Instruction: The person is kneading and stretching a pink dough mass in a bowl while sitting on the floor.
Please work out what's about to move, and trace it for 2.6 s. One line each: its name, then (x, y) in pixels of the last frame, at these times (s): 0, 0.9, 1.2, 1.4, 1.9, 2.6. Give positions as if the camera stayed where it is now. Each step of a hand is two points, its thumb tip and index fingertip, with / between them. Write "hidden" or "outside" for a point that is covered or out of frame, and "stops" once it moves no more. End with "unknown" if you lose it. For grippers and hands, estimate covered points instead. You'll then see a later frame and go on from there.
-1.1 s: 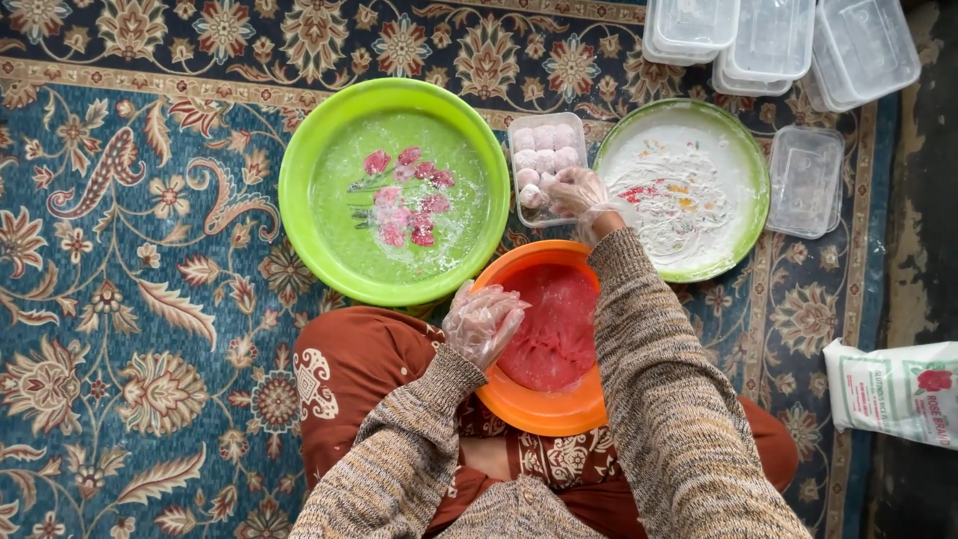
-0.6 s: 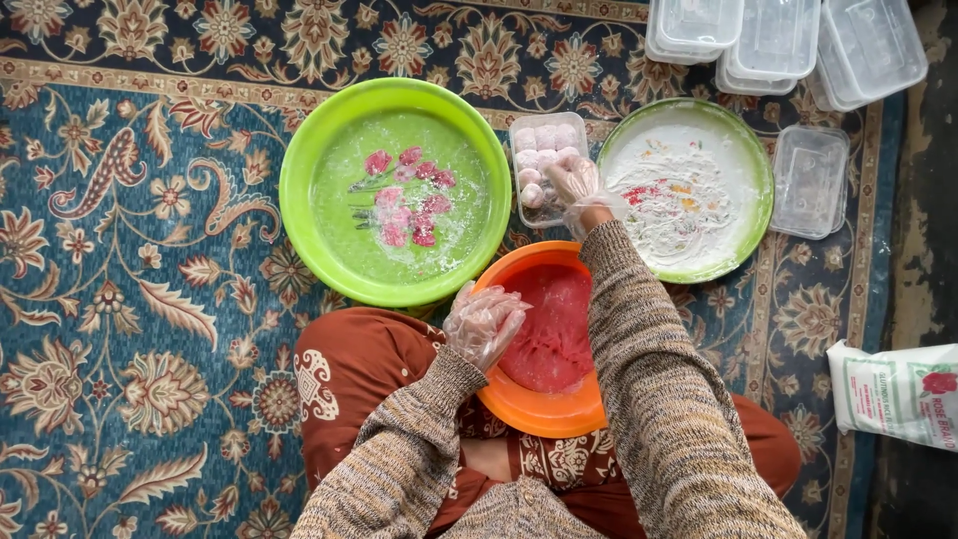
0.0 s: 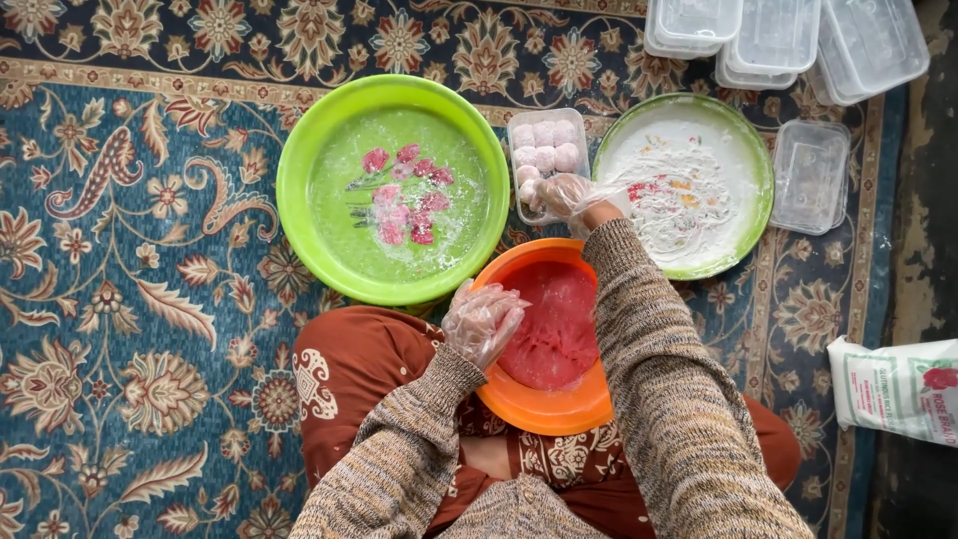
right hand: (539, 177)/(543, 190) (530, 177)/(541, 181) (519, 188)/(534, 197) (518, 190)/(528, 198) (540, 181)/(538, 185) (528, 187)/(528, 204)

